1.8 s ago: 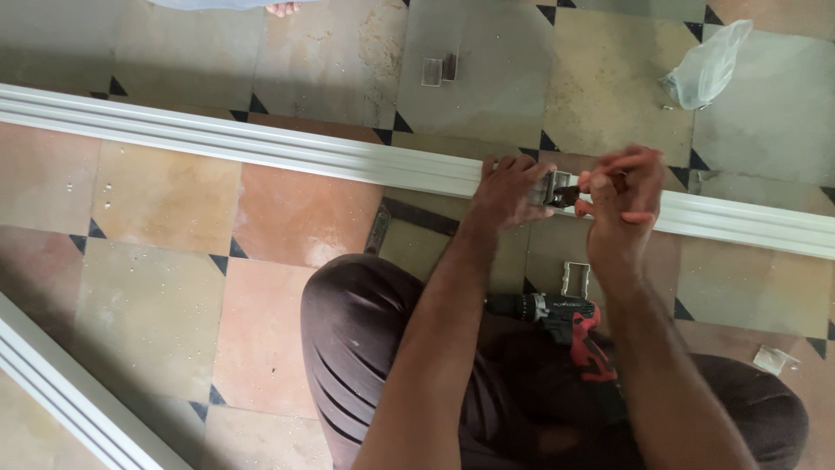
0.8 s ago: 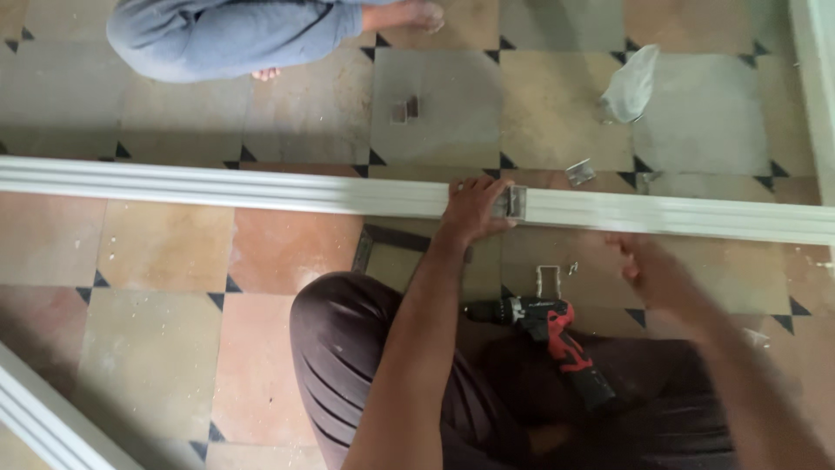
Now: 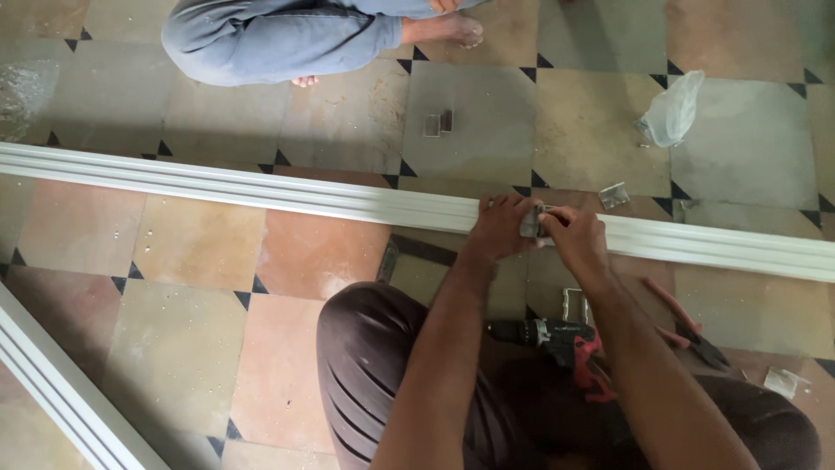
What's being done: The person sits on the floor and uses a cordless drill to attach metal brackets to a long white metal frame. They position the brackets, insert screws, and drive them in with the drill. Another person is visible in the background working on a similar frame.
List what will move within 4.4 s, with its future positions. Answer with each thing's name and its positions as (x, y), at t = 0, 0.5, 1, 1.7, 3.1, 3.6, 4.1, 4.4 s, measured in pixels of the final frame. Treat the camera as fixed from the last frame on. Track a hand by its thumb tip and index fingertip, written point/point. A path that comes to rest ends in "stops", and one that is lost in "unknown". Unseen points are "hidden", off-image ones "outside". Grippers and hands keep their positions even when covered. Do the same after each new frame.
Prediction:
rectangular metal bracket: (538, 222) (550, 212) (556, 199) (553, 200) (562, 193) (554, 195) (541, 197) (540, 198)
right hand: (544, 217)/(553, 213) (571, 208)/(571, 217) (577, 240)/(576, 232) (571, 238)/(572, 213) (540, 262)/(546, 233) (552, 249)/(563, 203) stops

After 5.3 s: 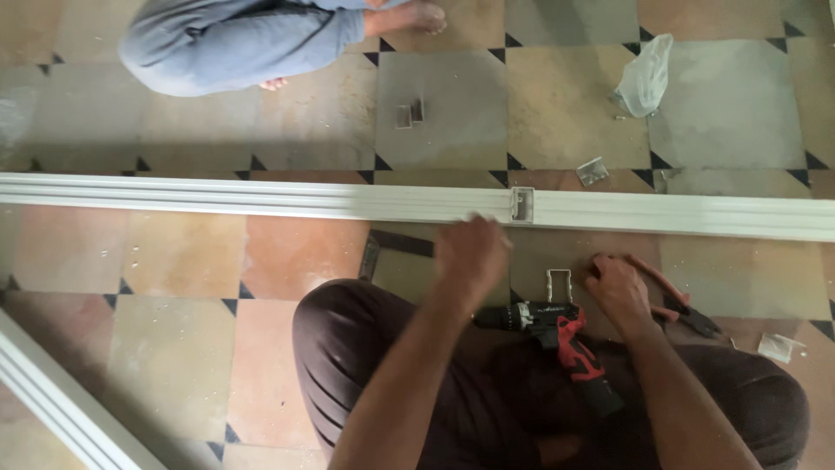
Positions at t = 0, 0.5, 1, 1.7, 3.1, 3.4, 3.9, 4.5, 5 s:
red and black cordless drill: (551, 322) (551, 322) (555, 328) (584, 280) (633, 368) (638, 395) (632, 366) (648, 369) (688, 320)
small metal screw: hidden hidden hidden hidden (506, 236) (513, 247) (520, 240) (528, 233) (570, 209)
left hand: (504, 246)/(492, 244) (542, 288)/(533, 278) (556, 275)/(556, 267) (502, 222)/(500, 219) (490, 227)/(506, 233) (501, 236)/(516, 246) (506, 240)/(514, 248) (501, 243)/(518, 252) (505, 238)/(505, 173)
right hand: (586, 278)/(592, 268) (584, 261)/(590, 254) (556, 302)/(556, 298) (577, 306)/(620, 256) (591, 390)/(588, 331) (600, 408)/(610, 343) (594, 384)/(610, 316) (615, 395)/(622, 331) (658, 351)/(656, 310)

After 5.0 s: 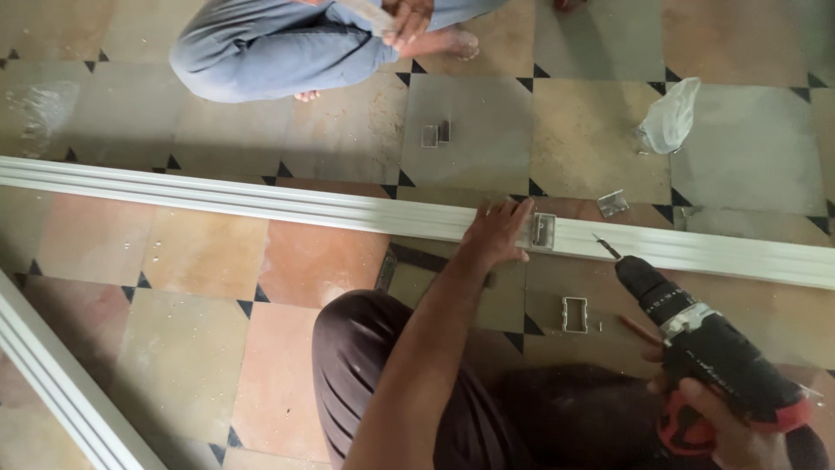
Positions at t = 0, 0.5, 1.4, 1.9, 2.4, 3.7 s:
red and black cordless drill: (718, 355) (681, 288) (635, 246) (621, 236) (598, 217) (593, 212)
small metal screw: (598, 238) (567, 237) (547, 236) (542, 233) hidden hidden
left hand: (524, 261)/(529, 198) (541, 268)/(536, 214) (545, 264)/(540, 216) (546, 262)/(540, 215) (544, 260)/(539, 213) (542, 256)/(537, 212)
right hand: (682, 385)/(680, 343) (662, 326)/(666, 311) (618, 283)/(642, 284) (606, 271)/(634, 275) (588, 254)/(603, 242) (580, 244)/(598, 246)

